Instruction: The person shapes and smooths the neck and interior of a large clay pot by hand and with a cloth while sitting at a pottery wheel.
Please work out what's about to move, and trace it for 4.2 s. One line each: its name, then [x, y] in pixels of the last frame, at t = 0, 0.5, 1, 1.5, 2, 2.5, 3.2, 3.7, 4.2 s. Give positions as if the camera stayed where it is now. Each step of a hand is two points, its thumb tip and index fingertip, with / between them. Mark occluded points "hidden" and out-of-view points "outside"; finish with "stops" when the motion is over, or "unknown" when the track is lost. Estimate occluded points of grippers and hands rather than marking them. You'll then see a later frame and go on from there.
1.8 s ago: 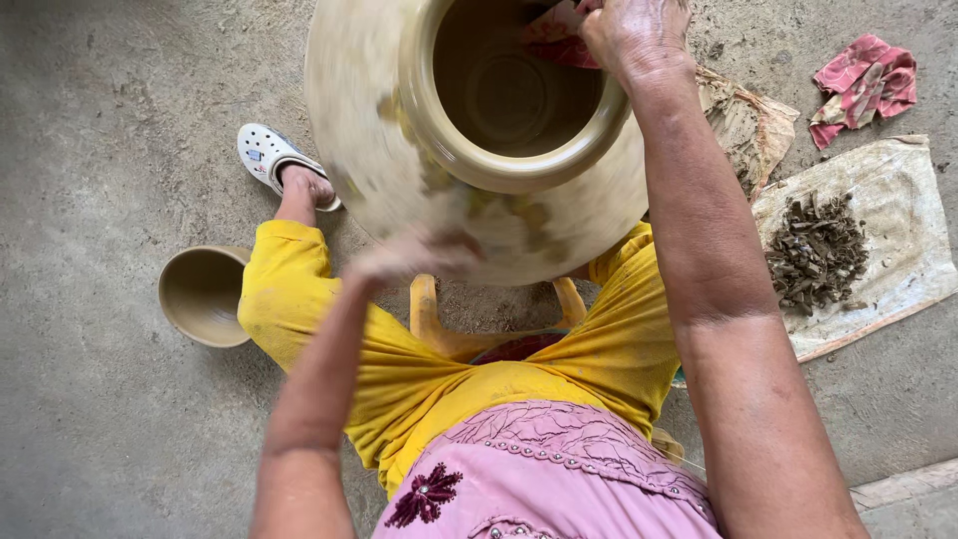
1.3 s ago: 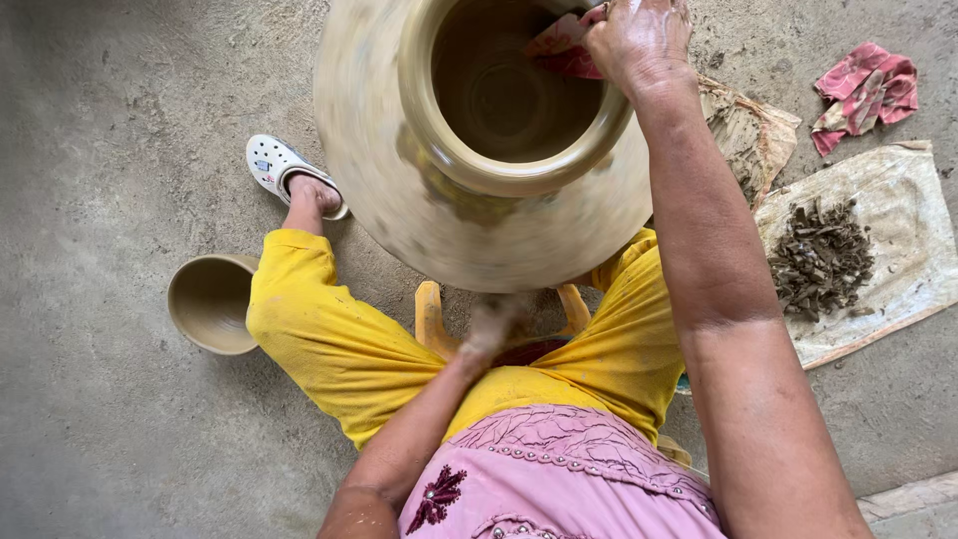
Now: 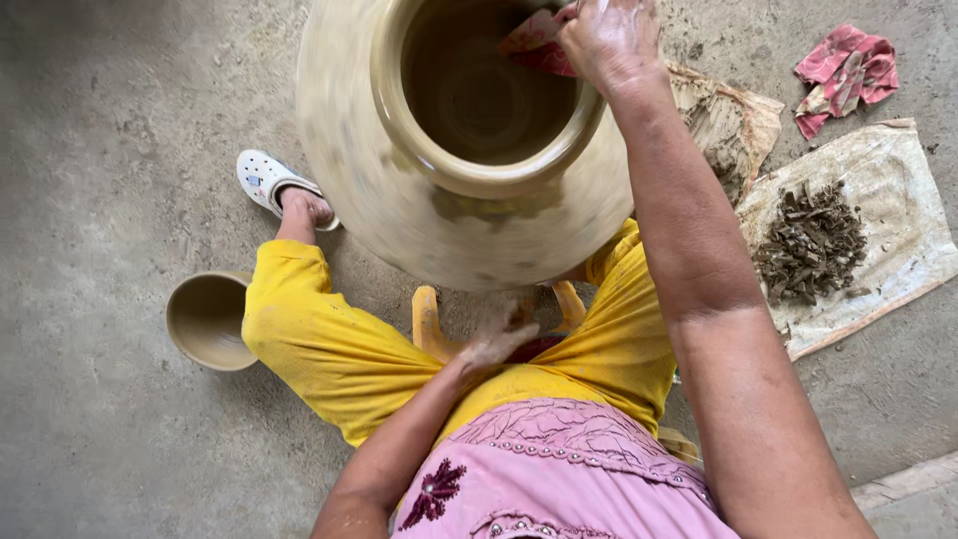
wet red cloth strip: [540, 42] [543, 37] [540, 34] [538, 28] [540, 26] [541, 21] [548, 21] stops
left hand: [537, 331]/[527, 309] [304, 99]/[270, 86] [529, 322]/[526, 311] [423, 257]/[440, 250] [403, 239]/[371, 244] [321, 174]/[328, 169] [415, 254]/[394, 252] [354, 189]/[326, 187] [289, 161]/[260, 166]
right hand: [582, 26]/[575, 20] [587, 32]/[582, 31] [592, 36]/[591, 44] [579, 21]/[582, 23] [587, 23]/[592, 25] [591, 31]/[595, 36] [590, 13]/outside [593, 14]/[596, 4] [591, 22]/[601, 12]

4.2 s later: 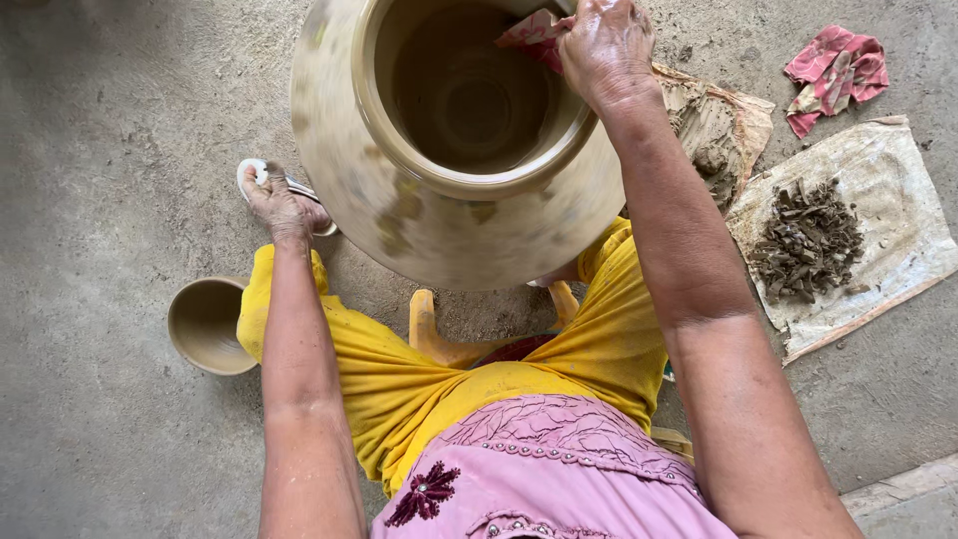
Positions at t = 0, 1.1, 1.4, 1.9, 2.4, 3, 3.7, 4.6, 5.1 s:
large clay pot: [474, 82] [471, 87] [471, 81] [474, 71] [469, 75] [470, 74] [468, 75] [467, 54] [466, 59]
wet red cloth strip: [536, 37] [535, 38] [536, 34] [540, 27] [541, 21] [542, 21] [543, 22] [549, 21] [542, 58]
left hand: [288, 174]/[261, 180] [513, 324]/[516, 306] [286, 150]/[269, 146] [539, 327]/[539, 312] [415, 231]/[418, 223] [365, 232]/[345, 232] [330, 213]/[315, 227] [448, 256]/[428, 256] [523, 302]/[525, 292]
right hand: [575, 34]/[584, 24] [571, 28]/[580, 13] [576, 25]/[590, 6] [579, 22]/outside [577, 16]/[590, 14] [580, 10]/[594, 7] [586, 21]/[601, 7] [593, 18]/outside [549, 24]/[577, 20]

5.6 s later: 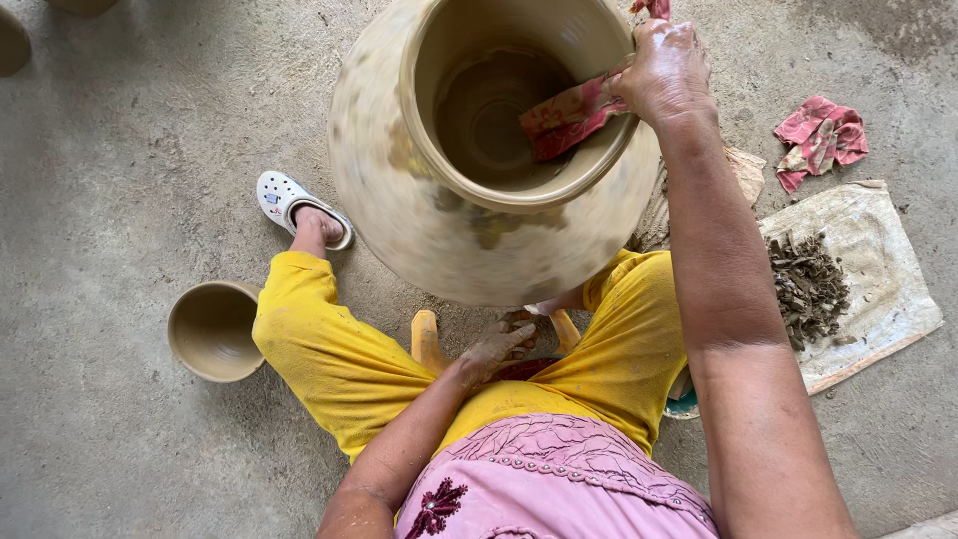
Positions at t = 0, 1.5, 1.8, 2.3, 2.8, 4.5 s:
large clay pot: [518, 96] [516, 102] [511, 105] [509, 106] [515, 111] [458, 121]
round pottery wheel: [493, 232] [494, 231] [494, 231] [490, 225] [494, 229] [472, 204]
wet red cloth strip: [576, 114] [579, 89] [578, 103] [574, 105] [581, 103] [840, 379]
left hand: [534, 327]/[535, 320] [399, 235]/[387, 248] [536, 326]/[532, 316] [533, 324]/[528, 313] [534, 326]/[529, 313] [415, 319]/[413, 294]
right hand: [605, 89]/[638, 59] [611, 69]/[631, 55] [607, 93]/[626, 69] [604, 98]/[627, 71] [611, 97]/[634, 89] [872, 368]/[879, 354]

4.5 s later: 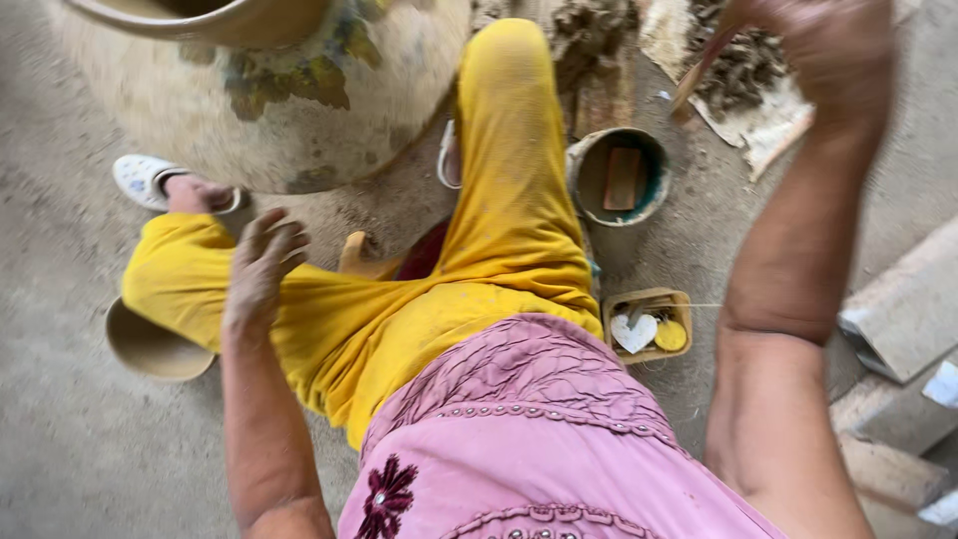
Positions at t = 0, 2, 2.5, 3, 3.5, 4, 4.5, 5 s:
large clay pot: [195, 18] [195, 18] outside outside outside outside outside outside
round pottery wheel: [277, 93] [298, 133] [319, 104] stops
flat orange-brown shaping tool: [623, 178] outside outside outside outside outside outside outside
left hand: [290, 233]/[286, 213] [230, 167]/[218, 170] outside outside outside outside outside outside
right hand: [728, 27]/[732, 5] outside outside outside outside outside outside outside

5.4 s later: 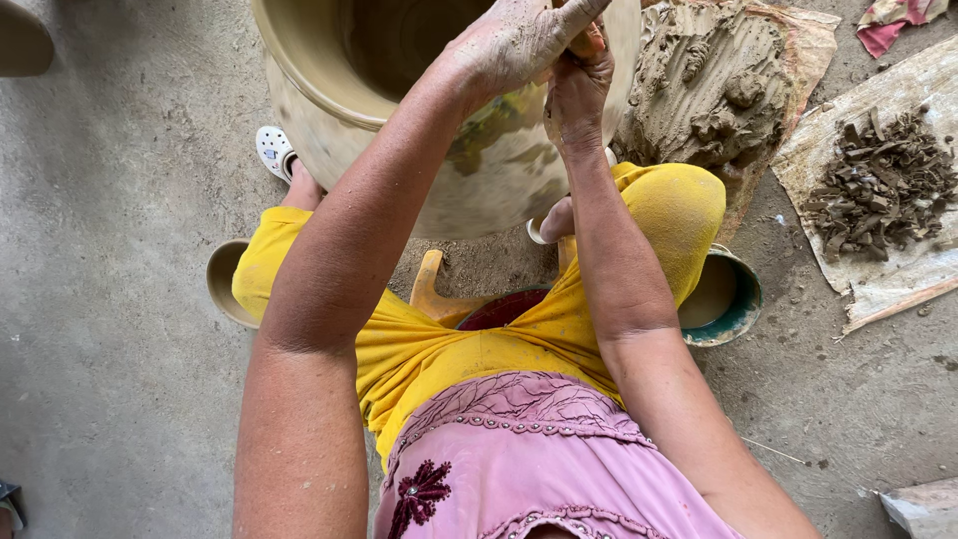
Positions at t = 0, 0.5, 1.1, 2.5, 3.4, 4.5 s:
large clay pot: [398, 51] [400, 56] [406, 64] [439, 67] [441, 69] [400, 52]
flat orange-brown shaping tool: [587, 39] [589, 42] [590, 39] [591, 34] [579, 44] [569, 28]
right hand: [553, 48]/[562, 37] [554, 46]/[563, 21] [558, 42]/[559, 35] [563, 46]/[572, 18] [546, 54]/[560, 28] [541, 48]/[560, 10]

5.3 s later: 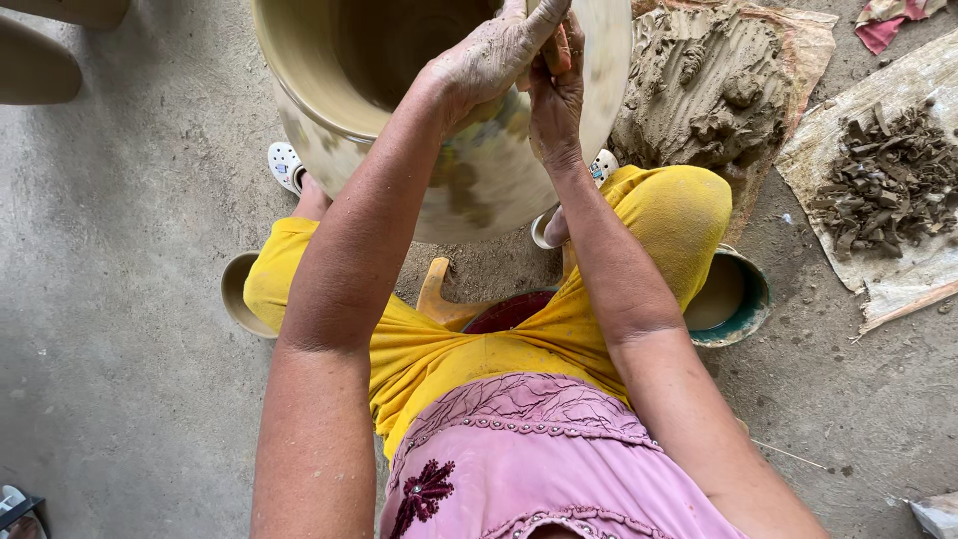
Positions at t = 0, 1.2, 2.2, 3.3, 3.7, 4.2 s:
large clay pot: [398, 54] [390, 63] [392, 65] [403, 71] [403, 74] [415, 74]
flat orange-brown shaping tool: [557, 48] [550, 46] [555, 48] [572, 65] [571, 38] [589, 43]
left hand: outside/[556, 67] [542, 3]/[548, 44] [556, 13]/[551, 70] [584, 17]/[556, 73] [599, 30]/[550, 72] [600, 63]/outside
right hand: [528, 62]/[553, 25] [528, 63]/[552, 23] [530, 60]/[553, 22] [539, 72]/[553, 45] [544, 75]/[557, 43] [545, 89]/[567, 55]

